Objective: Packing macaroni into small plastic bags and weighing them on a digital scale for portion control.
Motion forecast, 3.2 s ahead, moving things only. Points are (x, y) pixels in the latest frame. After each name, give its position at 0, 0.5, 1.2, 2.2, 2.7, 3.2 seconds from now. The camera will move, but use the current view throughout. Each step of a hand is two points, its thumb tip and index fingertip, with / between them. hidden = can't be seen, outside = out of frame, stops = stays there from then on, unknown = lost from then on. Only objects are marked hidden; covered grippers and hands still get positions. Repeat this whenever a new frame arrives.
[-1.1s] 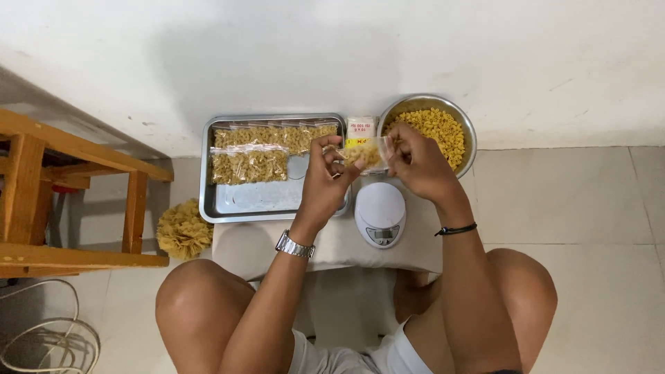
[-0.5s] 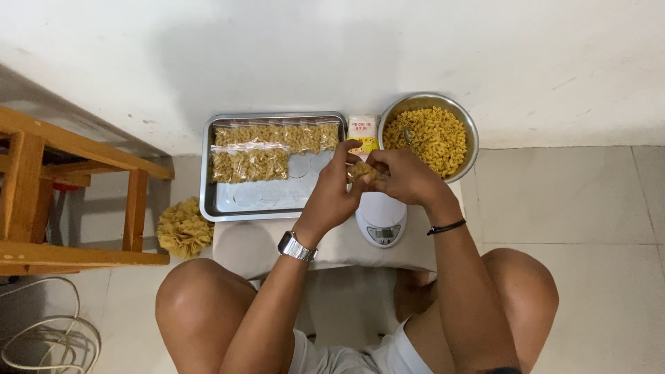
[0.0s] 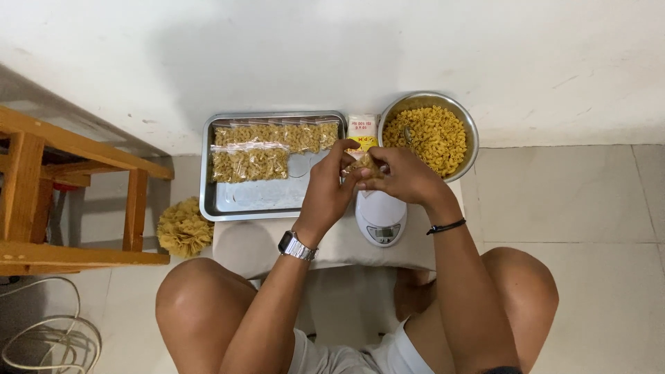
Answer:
small clear plastic bag of macaroni: (363, 164) (363, 167) (375, 186) (375, 197) (365, 203) (359, 176)
left hand: (367, 170)/(359, 147) (364, 172)/(358, 147) (362, 167)/(350, 143) (365, 174)/(361, 158) (352, 199)/(359, 171) (358, 193)/(353, 172)
right hand: (362, 189)/(376, 177) (361, 190)/(369, 176) (383, 195)/(382, 181) (387, 186)/(378, 178) (370, 204)/(374, 200) (362, 182)/(364, 159)

